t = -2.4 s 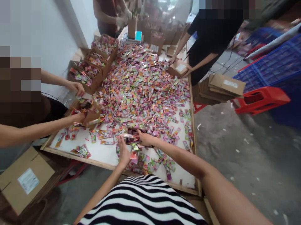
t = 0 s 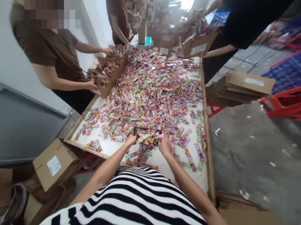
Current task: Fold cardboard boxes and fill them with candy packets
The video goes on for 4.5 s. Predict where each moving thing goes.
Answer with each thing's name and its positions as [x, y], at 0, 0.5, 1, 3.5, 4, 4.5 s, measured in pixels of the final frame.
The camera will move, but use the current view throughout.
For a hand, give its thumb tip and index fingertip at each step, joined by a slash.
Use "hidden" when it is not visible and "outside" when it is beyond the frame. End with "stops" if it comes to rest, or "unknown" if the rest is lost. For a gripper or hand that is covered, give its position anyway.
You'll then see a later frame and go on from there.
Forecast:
small brown cardboard box: [147, 137] [102, 128] hidden [106, 85] stops
small brown cardboard box: hidden hidden hidden [194, 160] [164, 150] [155, 146]
left hand: [137, 135]/[137, 133] [93, 135]/[93, 135] unknown
right hand: [159, 139]/[160, 133] [148, 138]/[148, 136] [146, 145]/[146, 144] unknown

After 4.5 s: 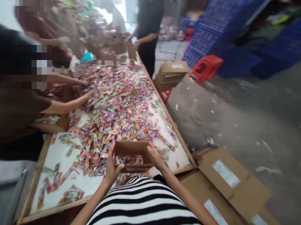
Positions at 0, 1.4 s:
small brown cardboard box: [133, 156] [135, 166]
left hand: [124, 165]/[116, 147] [126, 161]/[125, 153]
right hand: [147, 149]/[145, 146] [145, 166]/[145, 152]

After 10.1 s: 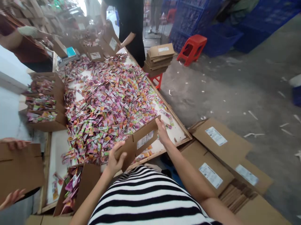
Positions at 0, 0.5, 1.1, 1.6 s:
small brown cardboard box: [139, 142] [134, 141] [139, 148] [139, 148]
left hand: [125, 153]/[124, 143] [112, 139]/[110, 134] [132, 147]/[127, 141] [128, 153]/[131, 151]
right hand: [156, 119]/[154, 118] [149, 138]/[151, 130] [149, 154]/[145, 145] [145, 143]/[149, 135]

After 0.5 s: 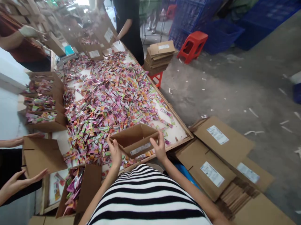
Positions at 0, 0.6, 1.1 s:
small brown cardboard box: [135, 141] [140, 148] [140, 148]
left hand: [113, 140]/[111, 134] [133, 147]/[128, 141] [130, 153]/[133, 151]
right hand: [151, 138]/[153, 129] [150, 153]/[147, 145] [146, 143]/[150, 135]

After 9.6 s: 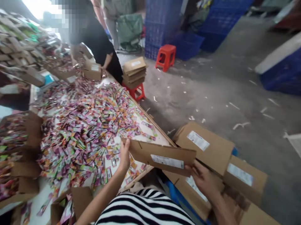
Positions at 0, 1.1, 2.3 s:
small brown cardboard box: [161, 157] [116, 174] [120, 176]
left hand: [129, 141]/[130, 140] [103, 174]/[103, 168] [109, 180]/[109, 173]
right hand: [185, 166]/[183, 161] [124, 177]/[126, 176] [125, 163]/[131, 156]

